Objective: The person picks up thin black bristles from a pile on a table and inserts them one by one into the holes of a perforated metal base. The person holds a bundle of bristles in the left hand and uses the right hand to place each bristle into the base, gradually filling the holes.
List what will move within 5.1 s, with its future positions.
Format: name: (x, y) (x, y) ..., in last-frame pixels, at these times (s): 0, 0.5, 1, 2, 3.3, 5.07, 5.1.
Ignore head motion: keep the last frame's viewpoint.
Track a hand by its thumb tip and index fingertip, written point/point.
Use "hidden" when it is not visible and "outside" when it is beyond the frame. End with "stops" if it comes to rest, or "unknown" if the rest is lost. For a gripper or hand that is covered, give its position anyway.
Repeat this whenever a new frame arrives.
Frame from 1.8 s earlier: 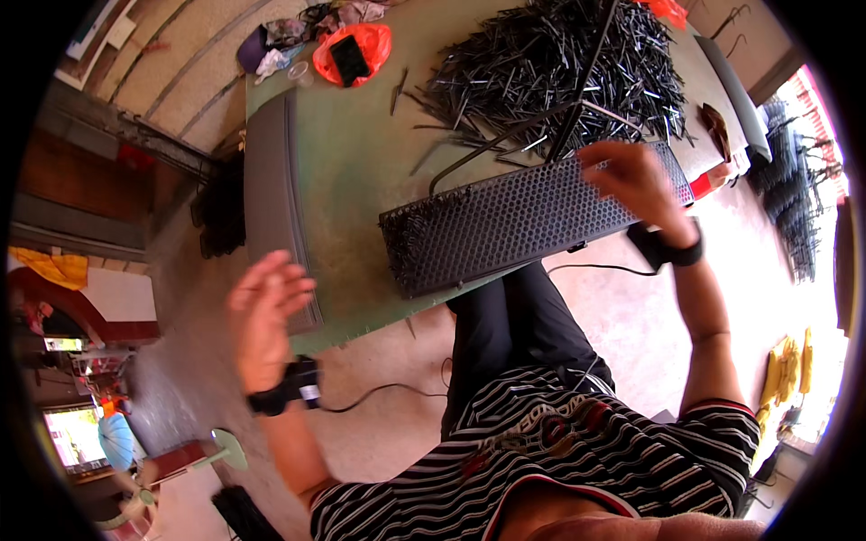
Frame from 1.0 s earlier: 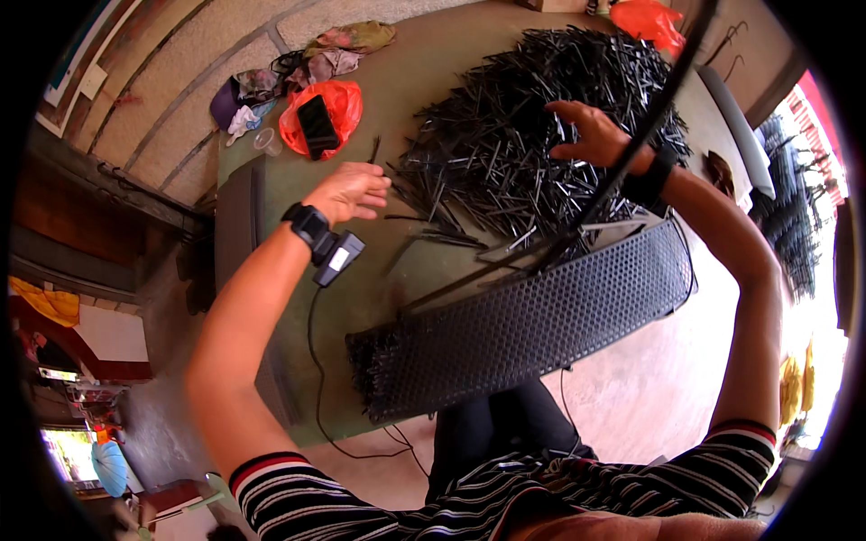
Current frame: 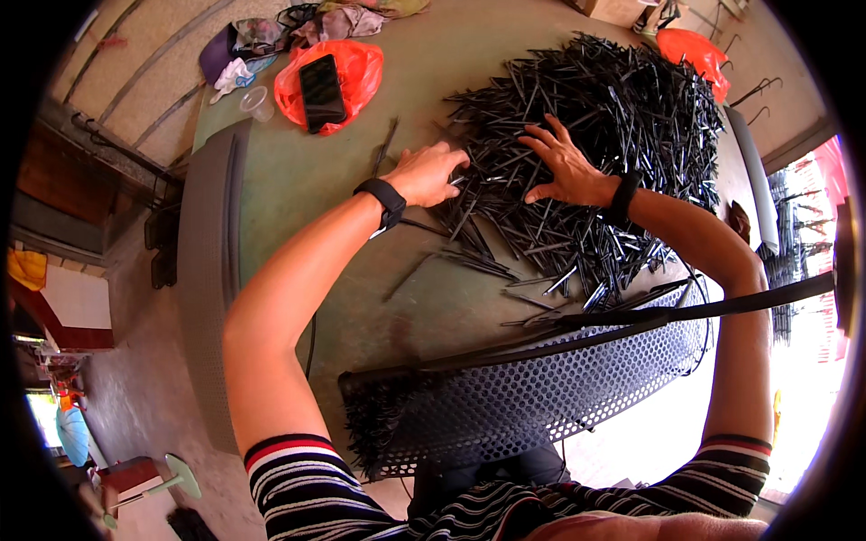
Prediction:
bundle of thin black bristles: hidden hidden hidden (460, 192) (435, 229) (376, 227) (375, 225)
left hand: (452, 192)/(461, 163) (465, 175)/(462, 137) (493, 199)/(485, 147) (430, 218)/(431, 172) (407, 296)/(398, 195) (362, 278)/(356, 254) (363, 278)/(358, 254)
right hand: (527, 203)/(524, 137) (560, 190)/(559, 134) (549, 218)/(544, 152) (502, 226)/(481, 182) (516, 222)/(474, 206) (508, 245)/(474, 216) (506, 245)/(476, 214)

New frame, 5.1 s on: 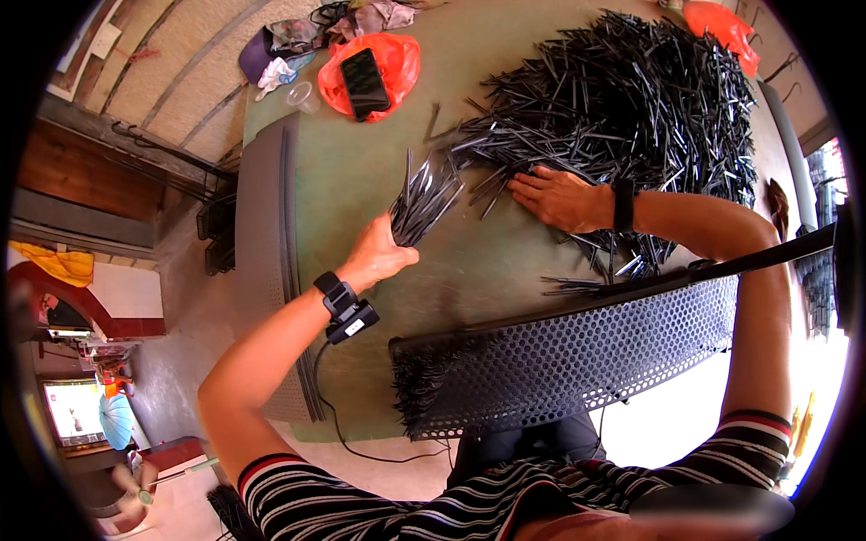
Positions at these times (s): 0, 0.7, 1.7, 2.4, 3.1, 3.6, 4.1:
bundle of thin black bristles: (422, 203) (491, 176) (505, 196) (509, 201) (532, 205) (503, 172) (450, 165)
left hand: (412, 252)/(408, 230) (513, 202)/(491, 167) (500, 211)/(500, 194) (491, 234)/(498, 210) (510, 238)/(508, 220) (518, 142)/(511, 163) (473, 146)/(474, 150)
right hand: (547, 220)/(517, 191) (478, 231)/(456, 155) (527, 201)/(515, 176) (545, 210)/(548, 187) (582, 194)/(602, 197) (536, 165)/(561, 191) (582, 150)/(580, 158)

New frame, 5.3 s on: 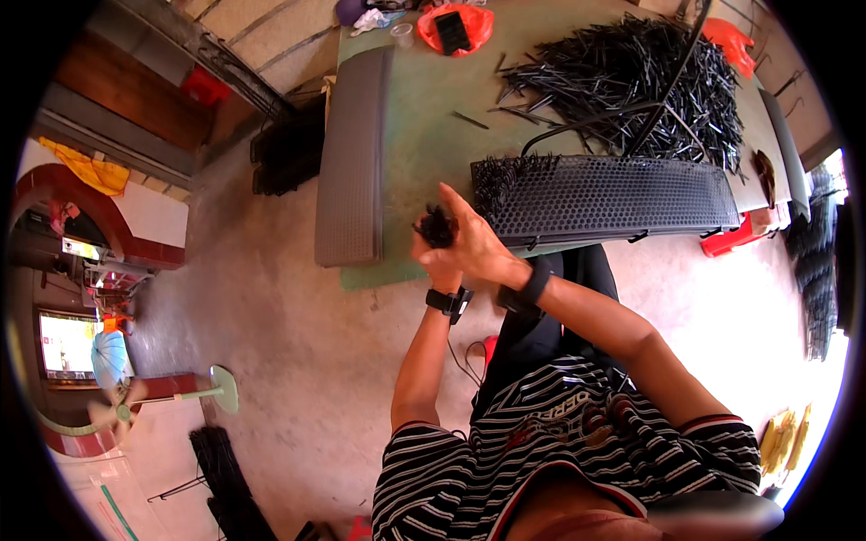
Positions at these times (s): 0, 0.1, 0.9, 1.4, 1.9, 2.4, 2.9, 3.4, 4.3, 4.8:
bundle of thin black bristles: (436, 227) (436, 236) (425, 265) (512, 290) (513, 267) (520, 265) (510, 260) (485, 252) (499, 237) (507, 237)
single thin black bristle: hidden hidden hidden (526, 245) (562, 205) hidden hidden hidden hidden hidden
left hand: (444, 223)/(439, 220) (450, 231)/(434, 227) (449, 272)/(441, 244) (535, 300)/(531, 281) (536, 272)/(535, 262) (539, 271)/(538, 264) (533, 262)/(529, 258) (506, 252)/(502, 247) (521, 240)/(517, 234) (529, 235)/(522, 230)
right hand: (430, 255)/(448, 186) (418, 254)/(427, 208) (613, 262)/(596, 236) (524, 218)/(511, 223) (567, 201)/(563, 204) (554, 267)/(550, 245) (544, 223)/(540, 226) (563, 158)/(566, 148) (538, 149)/(536, 144) (548, 170)/(546, 168)

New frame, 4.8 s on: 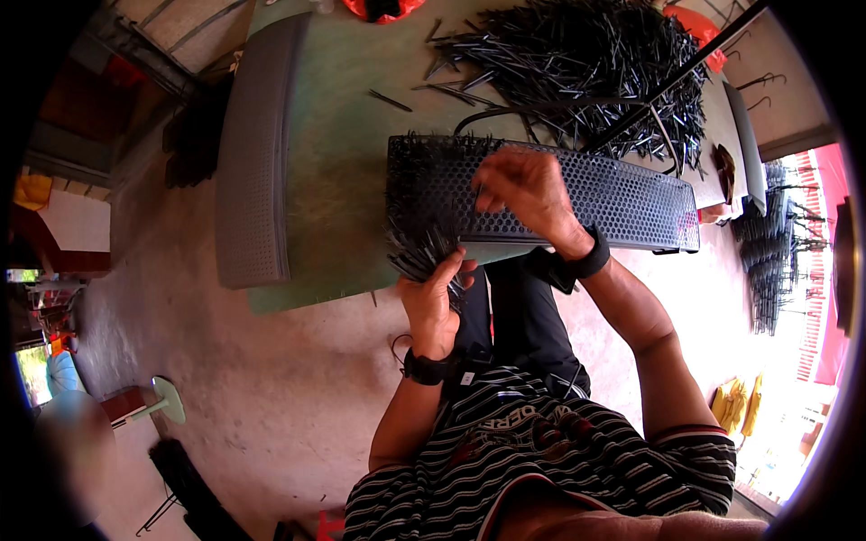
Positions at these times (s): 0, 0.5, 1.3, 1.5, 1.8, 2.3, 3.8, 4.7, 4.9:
bundle of thin black bristles: (430, 256) (426, 251) (437, 249) (437, 249) (437, 250) (448, 248) (469, 247) (472, 250) (481, 266)
left hand: (458, 253)/(450, 244) (456, 254)/(451, 250) (467, 253)/(461, 245) (466, 251)/(461, 245) (466, 252)/(461, 246) (476, 251)/(471, 242) (510, 256)/(503, 248) (506, 263)/(501, 250) (507, 269)/(504, 251)
right hand: (484, 174)/(482, 170) (489, 139)/(488, 130) (504, 138)/(509, 125) (498, 145)/(500, 133) (489, 145)/(486, 137) (485, 212)/(482, 206) (503, 198)/(493, 208) (536, 152)/(527, 156) (547, 130)/(539, 124)

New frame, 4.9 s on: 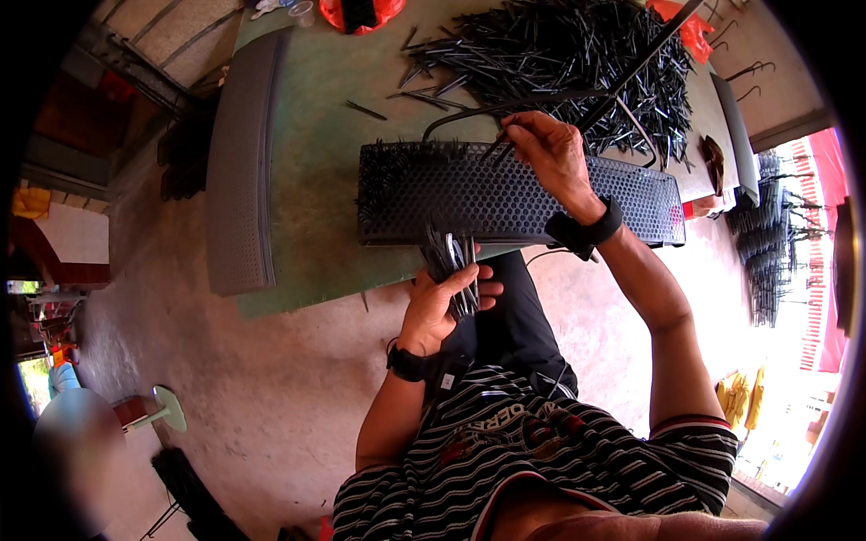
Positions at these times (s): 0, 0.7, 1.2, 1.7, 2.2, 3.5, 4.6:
bundle of thin black bristles: (452, 268) (445, 268) (432, 258) (425, 261) (429, 269) (413, 264) (402, 267)
left hand: (477, 269)/(476, 252) (470, 270)/(468, 250) (460, 262)/(457, 253) (451, 264)/(448, 259) (455, 274)/(451, 271) (437, 262)/(431, 256) (416, 264)/(414, 255)
right hand: (512, 130)/(504, 124) (492, 133)/(487, 125) (480, 138)/(476, 125) (467, 164)/(468, 155) (447, 159)/(441, 168) (425, 220)/(430, 218) (452, 281)/(435, 268)

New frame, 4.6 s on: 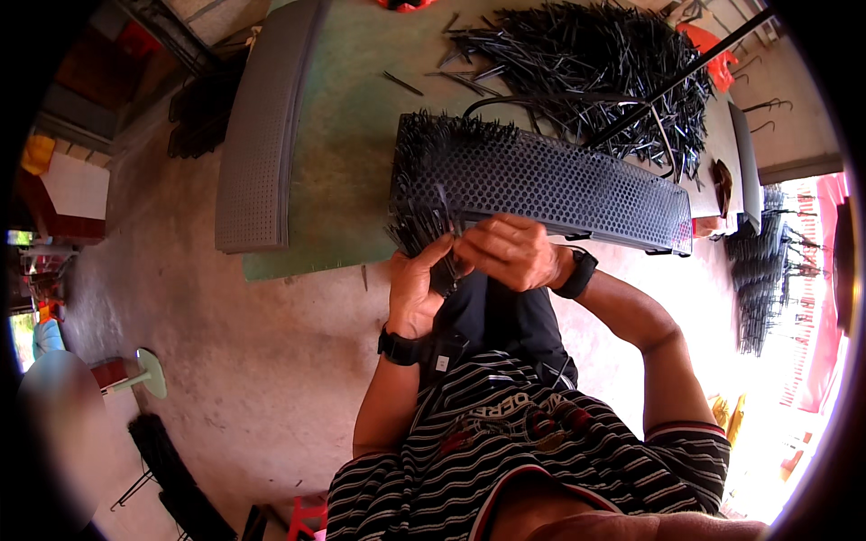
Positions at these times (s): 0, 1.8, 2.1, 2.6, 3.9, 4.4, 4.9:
bundle of thin black bristles: (429, 238) (423, 231) (438, 242) (422, 238) (420, 235) (409, 229) (408, 232)
single thin black bristle: hidden hidden (462, 170) (452, 137) hidden hidden hidden
left hand: (444, 236)/(442, 227) (454, 238)/(447, 226) (464, 243)/(458, 229) (447, 239)/(440, 227) (448, 233)/(439, 226) (441, 230)/(431, 217) (433, 235)/(427, 225)
right hand: (479, 256)/(468, 239) (453, 134)/(462, 130) (467, 141)/(468, 139) (459, 131)/(463, 123) (451, 147)/(456, 139) (465, 145)/(468, 136) (449, 139)/(454, 131)

